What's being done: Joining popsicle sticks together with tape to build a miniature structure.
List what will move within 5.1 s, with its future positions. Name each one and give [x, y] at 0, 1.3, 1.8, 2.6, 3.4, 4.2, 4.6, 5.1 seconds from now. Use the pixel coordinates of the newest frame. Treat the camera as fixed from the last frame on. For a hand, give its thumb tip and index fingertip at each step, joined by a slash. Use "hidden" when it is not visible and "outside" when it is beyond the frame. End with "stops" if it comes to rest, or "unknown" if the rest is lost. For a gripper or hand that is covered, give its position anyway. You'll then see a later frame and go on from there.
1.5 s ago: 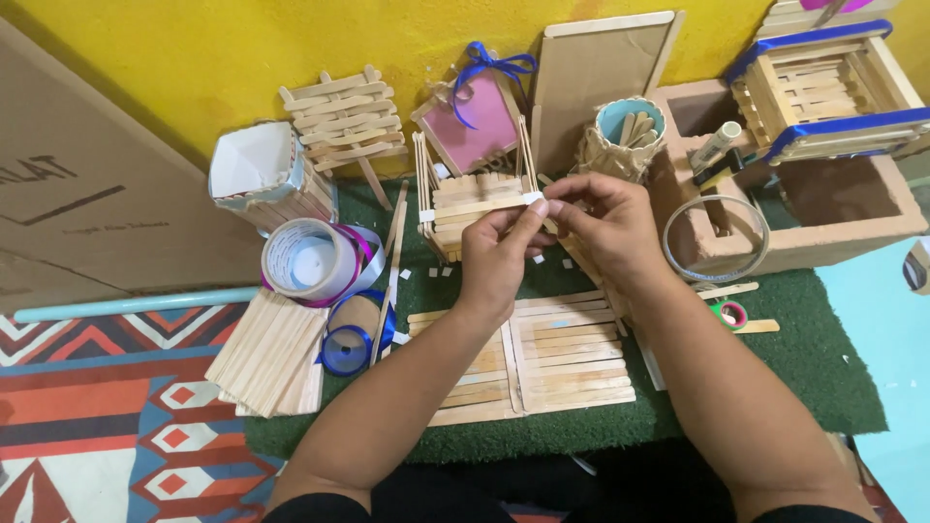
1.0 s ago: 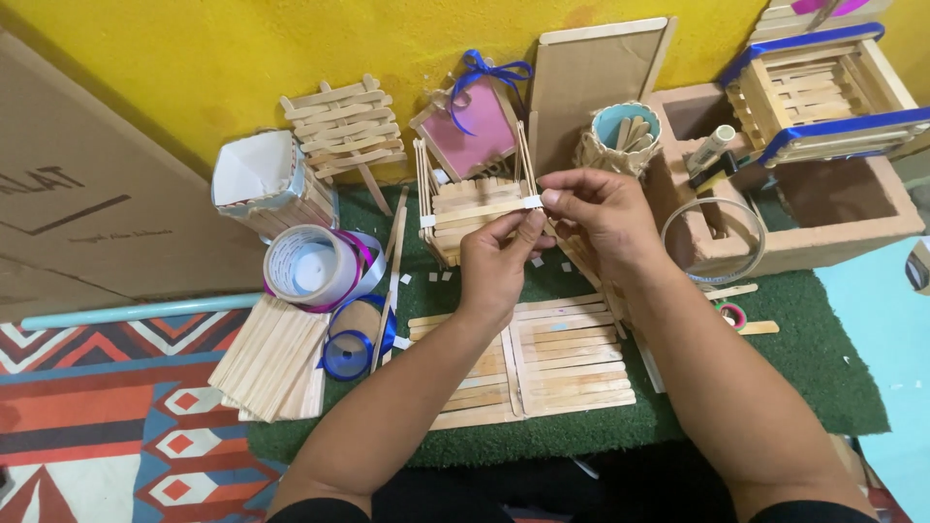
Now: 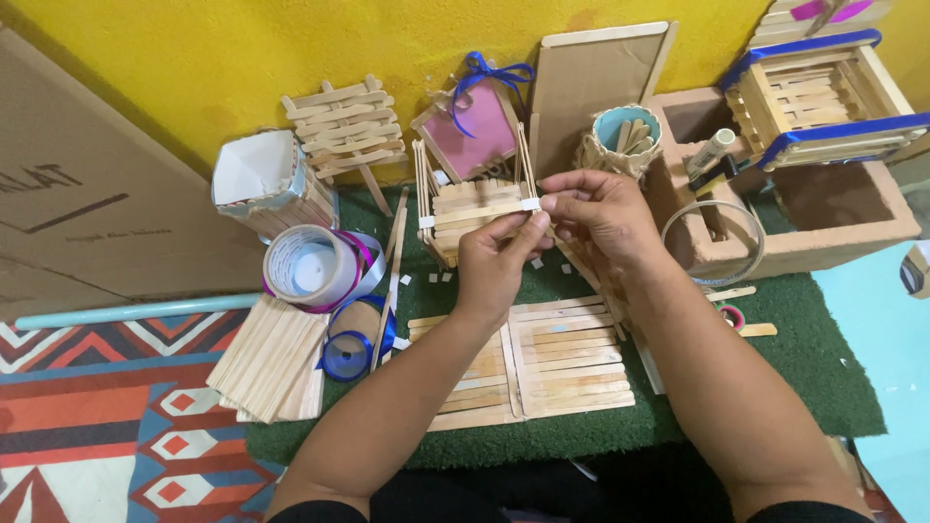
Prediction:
left hand: [546, 218]/[544, 214] [531, 204]/[530, 220] [532, 205]/[532, 221] [537, 203]/[534, 213] [535, 199]/[524, 217] stops
right hand: [545, 204]/[551, 186] [540, 203]/[547, 182] [548, 202]/[557, 195] [559, 213]/[546, 201] [547, 210]/[542, 215] [541, 207]/[536, 216] [543, 209]/[540, 213] [555, 204]/[552, 202]

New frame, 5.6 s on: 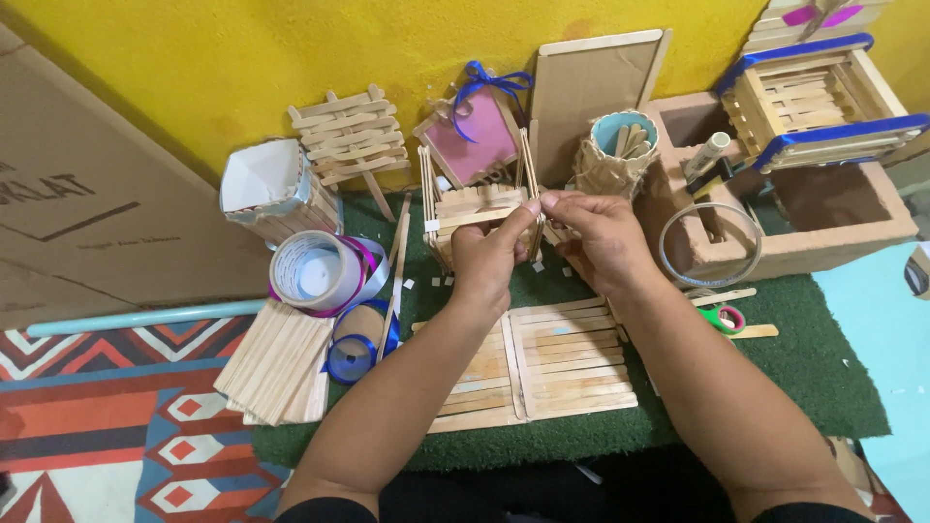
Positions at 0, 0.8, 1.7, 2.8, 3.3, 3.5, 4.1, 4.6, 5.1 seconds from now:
left hand: [538, 203]/[523, 217] [533, 204]/[524, 221] [531, 226]/[531, 223] [538, 233]/[527, 213] [541, 231]/[531, 213] [537, 227]/[529, 209] [543, 229]/[532, 219] [541, 232]/[530, 223] [531, 225]/[517, 198]
right hand: [544, 201]/[539, 210] [539, 200]/[526, 205] [538, 202]/[523, 204] [538, 206]/[540, 203] [538, 202]/[537, 200] [536, 202]/[535, 204] [535, 210]/[535, 224] [535, 209]/[536, 225] [546, 231]/[542, 195]

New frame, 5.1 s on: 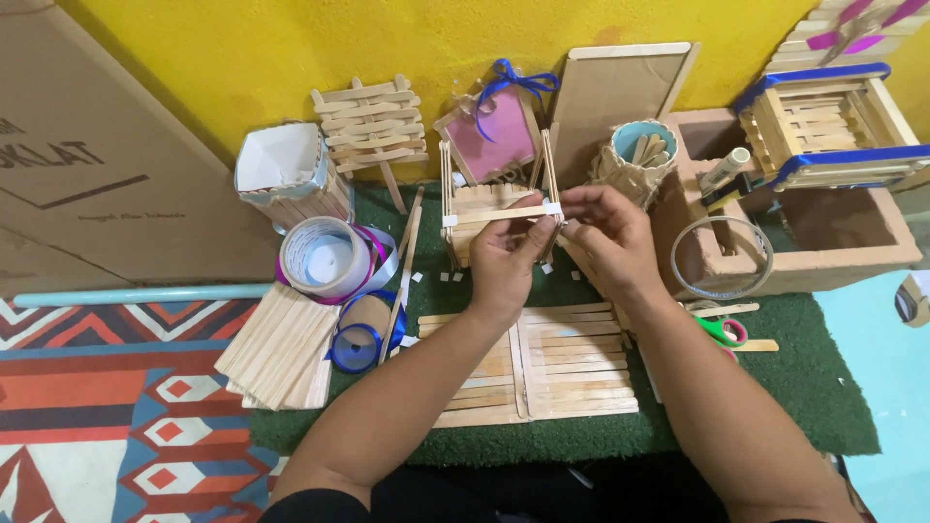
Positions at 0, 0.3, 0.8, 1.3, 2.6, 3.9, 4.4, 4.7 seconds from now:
left hand: [554, 222]/[540, 196] [548, 216]/[543, 199] [547, 219]/[544, 199] [546, 219]/[541, 200] [552, 225]/[559, 232] [468, 263]/[460, 264] [472, 275]/[456, 265] [479, 281]/[443, 239]
right hand: [566, 230]/[565, 195] [549, 231]/[557, 202] [553, 231]/[559, 203] [546, 237]/[551, 215] [553, 240]/[559, 239] [556, 254]/[560, 254] [555, 259]/[561, 260] [535, 274]/[545, 242]

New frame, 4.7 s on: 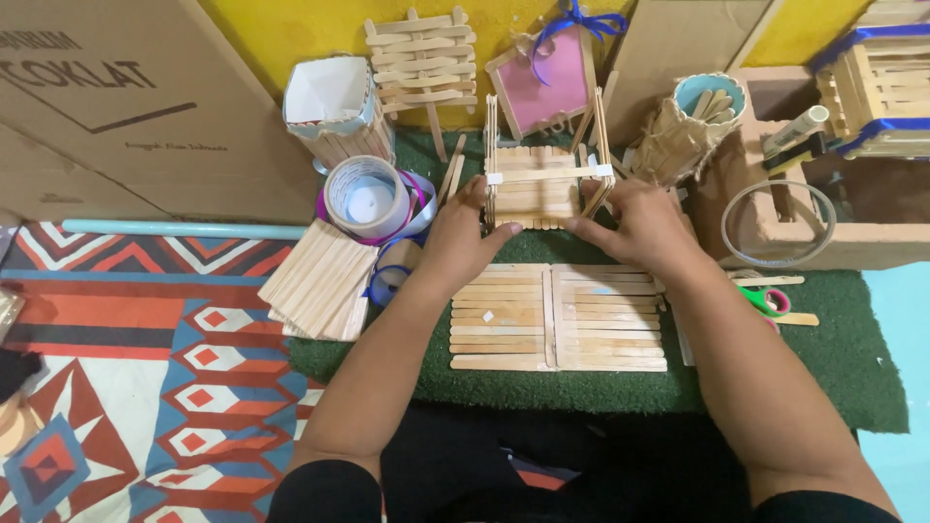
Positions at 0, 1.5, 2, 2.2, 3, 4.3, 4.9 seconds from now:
popsicle stick frame structure: [543, 170] [540, 174] [536, 177] [533, 172] [533, 213] [543, 164] [526, 176]
left hand: [518, 227]/[483, 183] [511, 216]/[485, 183] [502, 208]/[480, 191] [503, 201]/[488, 192] [486, 167]/[492, 158] [488, 234]/[475, 193] [487, 229]/[486, 224]
right hand: [577, 224]/[590, 192] [572, 231]/[575, 205] [576, 226]/[576, 212] [574, 220]/[576, 209] [725, 177]/[717, 173] [578, 201]/[581, 193] [563, 221]/[572, 211]

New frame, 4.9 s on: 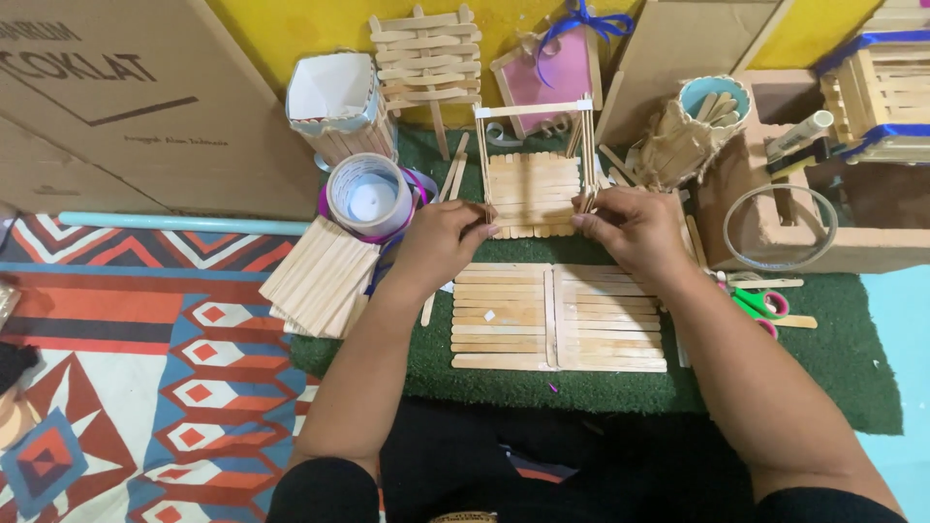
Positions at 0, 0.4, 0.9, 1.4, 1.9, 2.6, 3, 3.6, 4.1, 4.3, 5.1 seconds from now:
single popsicle stick: hidden hidden hidden hidden hidden hidden hidden [576, 176] [522, 183] [522, 182] [538, 184]
left hand: [494, 227]/[493, 222] [492, 222]/[492, 221] [498, 229]/[493, 219] [506, 221]/[504, 211] [516, 213]/[476, 158] [508, 236]/[510, 217] [495, 226]/[500, 212] [465, 198]/[463, 184] [460, 188]/[478, 193] [462, 186]/[470, 223] [472, 178]/[488, 198]
right hand: [571, 221]/[580, 210] [574, 222]/[581, 213] [584, 230]/[591, 203] [599, 222]/[605, 198] [699, 170]/[700, 165] [647, 225]/[671, 223] [637, 233]/[651, 233] [626, 184]/[625, 167] [595, 173]/[570, 175] [596, 176]/[574, 181] [616, 177]/[609, 163]

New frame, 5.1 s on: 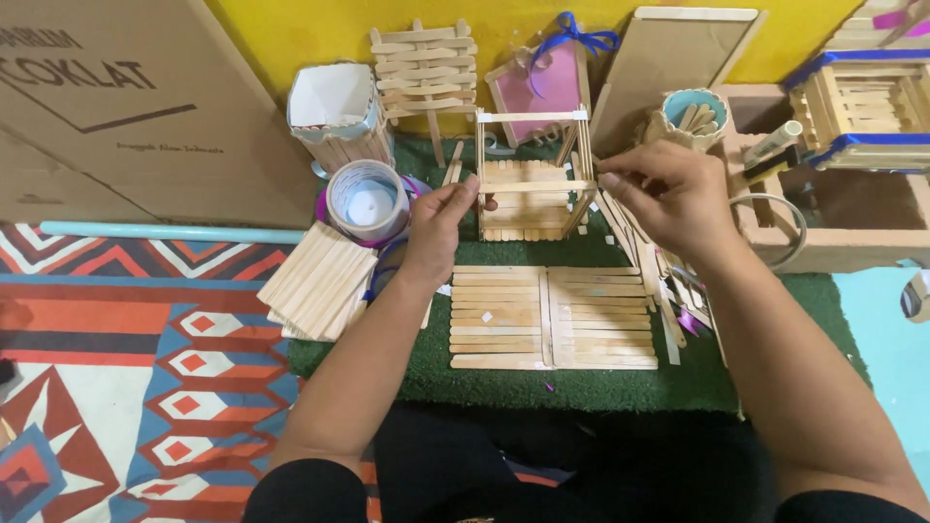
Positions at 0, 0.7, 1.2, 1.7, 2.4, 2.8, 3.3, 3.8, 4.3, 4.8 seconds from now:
right hand: [611, 179]/[605, 166] [596, 197]/[594, 190] [585, 197]/[583, 193] [561, 202]/[569, 186] [572, 190]/[569, 174] [613, 179]/[606, 169] [583, 188]/[592, 170] stops

